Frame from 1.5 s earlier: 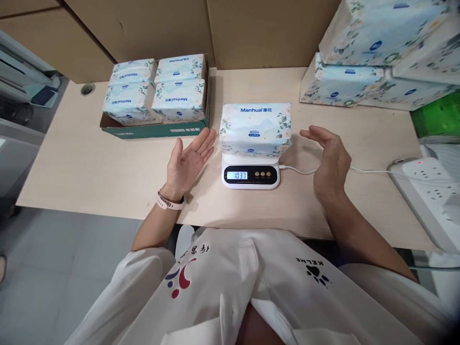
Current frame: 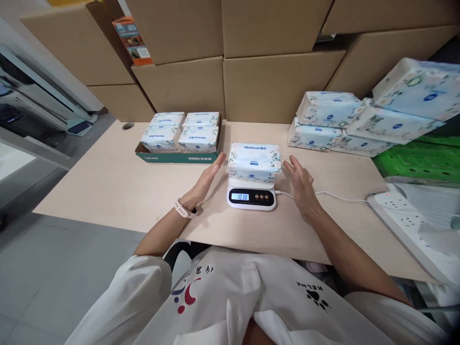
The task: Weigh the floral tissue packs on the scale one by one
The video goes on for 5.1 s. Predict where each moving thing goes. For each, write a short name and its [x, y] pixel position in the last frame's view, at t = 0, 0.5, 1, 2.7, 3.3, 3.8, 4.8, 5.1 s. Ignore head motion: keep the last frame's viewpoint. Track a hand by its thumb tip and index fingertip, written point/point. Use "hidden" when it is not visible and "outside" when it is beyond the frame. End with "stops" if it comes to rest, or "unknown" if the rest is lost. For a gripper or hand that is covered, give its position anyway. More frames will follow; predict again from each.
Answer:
floral tissue pack: [254, 162] [235, 100] [200, 106] stops
floral tissue pack: [328, 109] [328, 109] [328, 109] [308, 104] [255, 158] stops
left hand: [218, 161]/[225, 150] [216, 108]/[210, 79] [203, 112]/[191, 96] [276, 111]/[284, 106] [218, 161]/[223, 151] [201, 156]/[226, 158] stops
right hand: [294, 171]/[286, 155] [245, 121]/[260, 85] [202, 114]/[208, 100] [339, 113]/[326, 125] [294, 166]/[288, 163] [311, 168]/[295, 162] stops

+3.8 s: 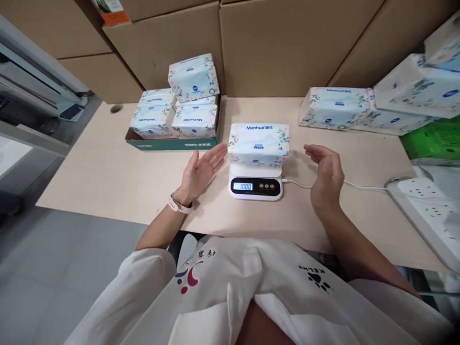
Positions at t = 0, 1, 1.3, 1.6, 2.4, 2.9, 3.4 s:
floral tissue pack: [259, 145] [259, 145] [259, 145] [259, 145] [258, 145] [248, 127] [189, 104]
left hand: [196, 145]/[226, 145] [200, 147]/[228, 146] [200, 147]/[227, 147] [200, 147]/[228, 145] [215, 150]/[237, 142] [221, 141]/[232, 116] [174, 97]/[165, 91]
right hand: [327, 156]/[307, 147] [328, 157]/[306, 148] [328, 156]/[306, 148] [326, 157]/[304, 148] [299, 156]/[291, 140] [269, 141]/[271, 113] [210, 103]/[213, 96]

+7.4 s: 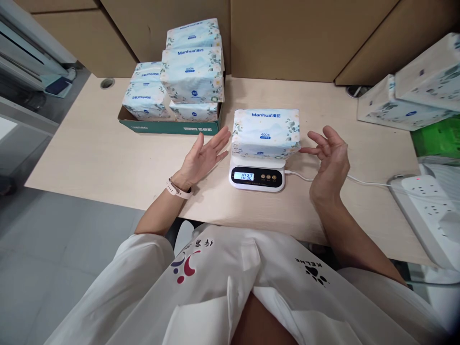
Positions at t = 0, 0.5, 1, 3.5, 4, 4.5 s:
floral tissue pack: outside outside outside outside outside [407, 44]
left hand: [201, 127]/[232, 125] [201, 128]/[232, 126] [203, 129]/[230, 125] outside unknown

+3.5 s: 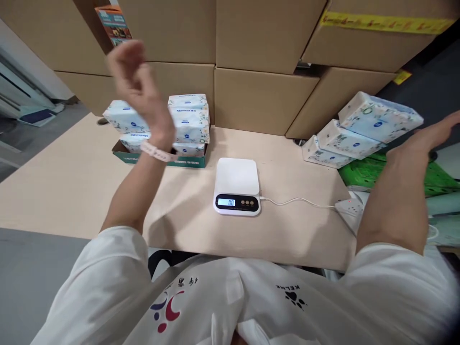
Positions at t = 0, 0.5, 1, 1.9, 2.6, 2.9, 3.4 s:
floral tissue pack: [379, 117] [340, 122] [303, 127] [243, 166] stops

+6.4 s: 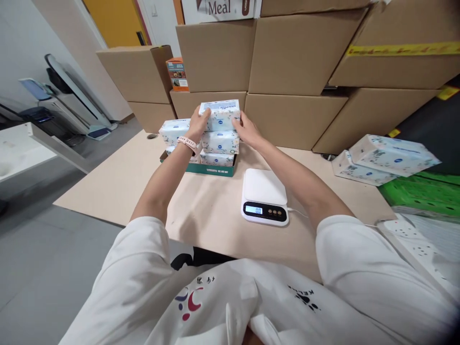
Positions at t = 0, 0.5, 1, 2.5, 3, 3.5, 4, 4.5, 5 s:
floral tissue pack: [394, 155] [394, 155] [394, 155] [314, 146] [272, 180] stops

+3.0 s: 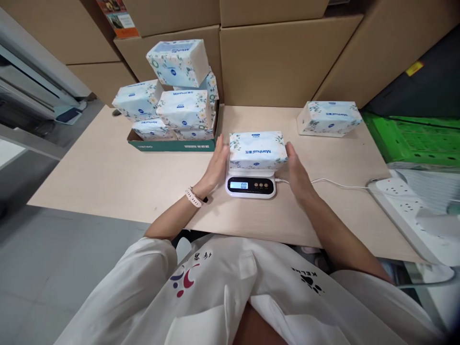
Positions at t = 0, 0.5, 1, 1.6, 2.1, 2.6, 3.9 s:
floral tissue pack: [257, 150] [258, 149] [258, 149] [258, 149] [258, 149] [258, 149] [242, 136]
left hand: [227, 142]/[227, 134] [216, 145]/[221, 145] [218, 149]/[222, 149] [217, 152]/[222, 151] [215, 152]/[220, 150] [216, 152]/[220, 150] [219, 146]/[218, 124]
right hand: [291, 153]/[282, 142] [307, 152]/[307, 143] [301, 154]/[298, 148] [297, 155]/[295, 151] [297, 154]/[295, 151] [297, 154]/[294, 151] [259, 164]/[257, 138]

